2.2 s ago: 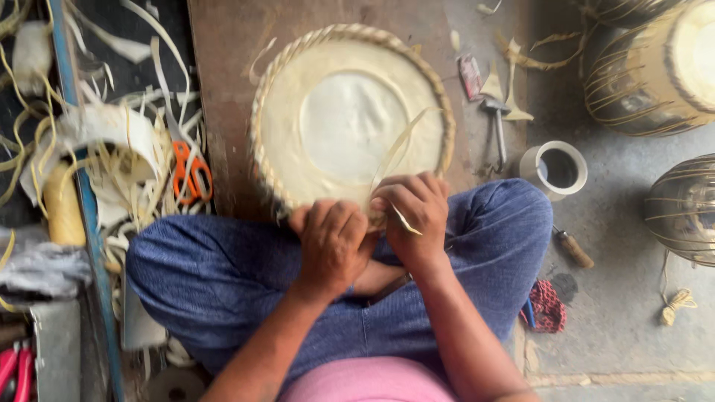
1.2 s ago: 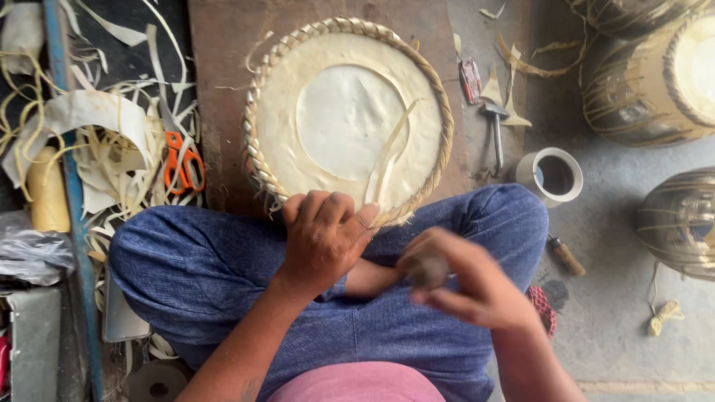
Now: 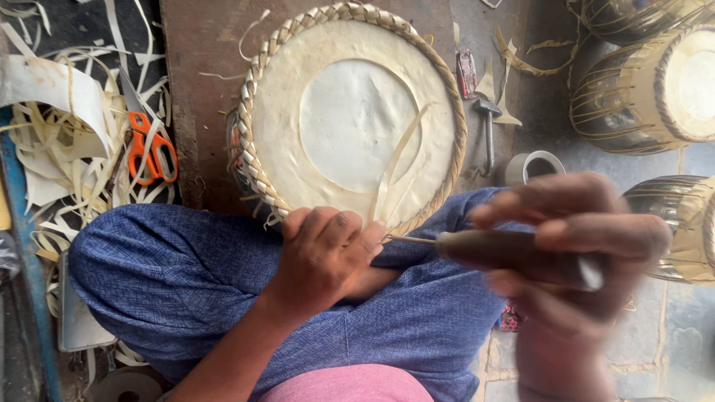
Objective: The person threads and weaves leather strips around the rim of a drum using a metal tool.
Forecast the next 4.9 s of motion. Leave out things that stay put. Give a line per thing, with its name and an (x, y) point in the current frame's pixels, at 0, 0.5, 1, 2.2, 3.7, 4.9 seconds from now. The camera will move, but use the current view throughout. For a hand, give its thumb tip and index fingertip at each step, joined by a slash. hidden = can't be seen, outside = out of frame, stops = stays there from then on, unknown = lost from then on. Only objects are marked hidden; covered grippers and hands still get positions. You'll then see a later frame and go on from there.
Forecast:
tabla drum with braided rim: (353, 123) (356, 120) (341, 115) (348, 150) (348, 149) (348, 143)
lacing awl with dark handle: (497, 250) (476, 267) (445, 281) (390, 303) (390, 314) (488, 396)
long pale leather strip: (395, 156) (395, 156) (395, 156) (406, 155) (360, 217) (362, 255)
left hand: (374, 250)/(380, 227) (370, 248)/(374, 230) (367, 241)/(371, 226) (407, 168)/(397, 138) (358, 240)/(340, 242) (364, 245)/(353, 241)
right hand: (486, 274)/(534, 234) (508, 303)/(472, 252) (459, 317)/(450, 271) (400, 326)/(391, 282) (382, 335)/(380, 285) outside/(465, 378)

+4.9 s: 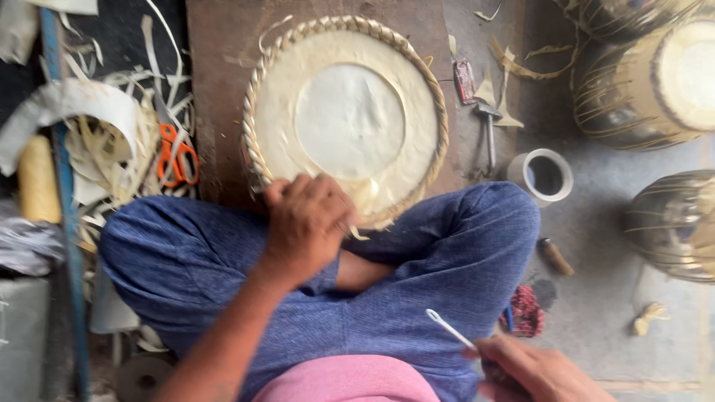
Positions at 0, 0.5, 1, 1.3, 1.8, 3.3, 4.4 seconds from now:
lacing awl with dark handle: (478, 353) (348, 280) (341, 273) (341, 273) (344, 284) (401, 126) (400, 261)
long pale leather strip: (357, 218) (361, 213) (404, 266) (358, 245) (421, 245) stops
left hand: (361, 215)/(352, 211) (344, 238)/(352, 220) (345, 237)/(348, 223) (345, 233)/(346, 222) (353, 233)/(350, 220) (358, 219)/(357, 206) (374, 215)/(370, 202)
right hand: (471, 375)/(459, 342) (360, 258)/(361, 256) (428, 255)/(408, 272) (359, 255)/(354, 270) (371, 287)/(364, 271) (435, 163)/(471, 136) (430, 285)/(405, 261)

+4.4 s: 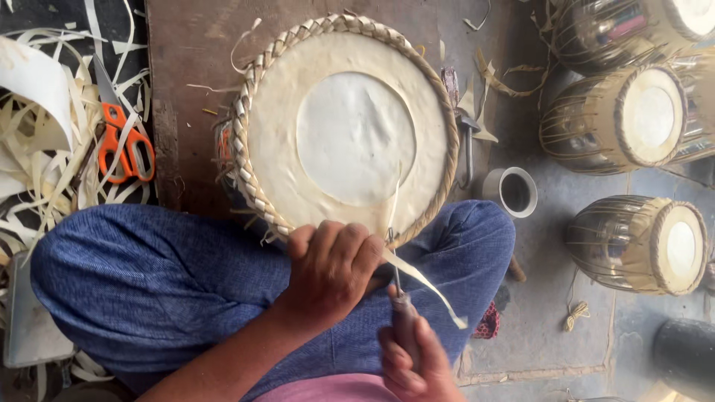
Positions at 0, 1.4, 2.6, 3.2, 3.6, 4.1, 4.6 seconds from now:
tabla drum with braided rim: (346, 136) (363, 152) (352, 141) (355, 141) (353, 143) (365, 148) (342, 126)
lacing awl with dark handle: (401, 301) (394, 308) (391, 304) (392, 305) (390, 308) (395, 315) (423, 393)
short pale leather strip: (393, 203) (402, 248) (382, 242) (385, 242) (384, 239) (382, 252) (379, 265)
left hand: (380, 253)/(378, 241) (420, 233)/(415, 225) (376, 232)/(367, 234) (377, 232)/(369, 233) (393, 242)/(382, 220) (374, 264)/(394, 228) (359, 233)/(370, 216)
right hand: (425, 322)/(395, 290) (397, 320)/(374, 272) (396, 318)/(375, 270) (395, 318)/(373, 271) (395, 317)/(371, 272) (387, 318)/(373, 278) (391, 398)/(388, 354)

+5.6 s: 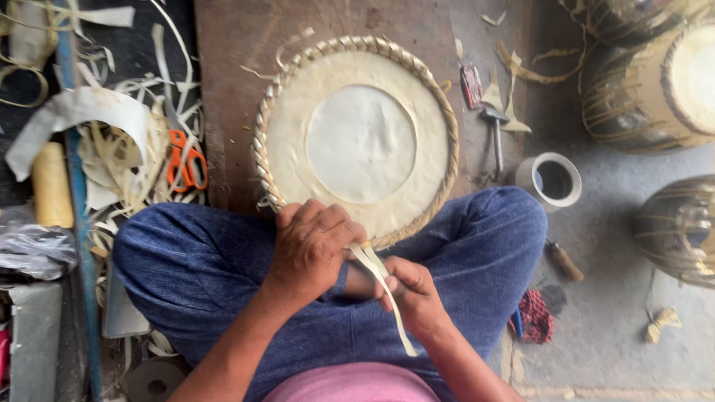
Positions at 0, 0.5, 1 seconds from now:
tabla drum with braided rim: (356, 142) (361, 139) (365, 117)
long pale leather strip: (391, 299) (391, 299) (431, 44)
short pale leather strip: (375, 264) (410, 258) hidden
left hand: (358, 246)/(362, 237) (379, 236)/(377, 219) (398, 119)/(374, 125)
right hand: (384, 276)/(379, 291) (375, 298)/(377, 272) (433, 291)/(425, 255)

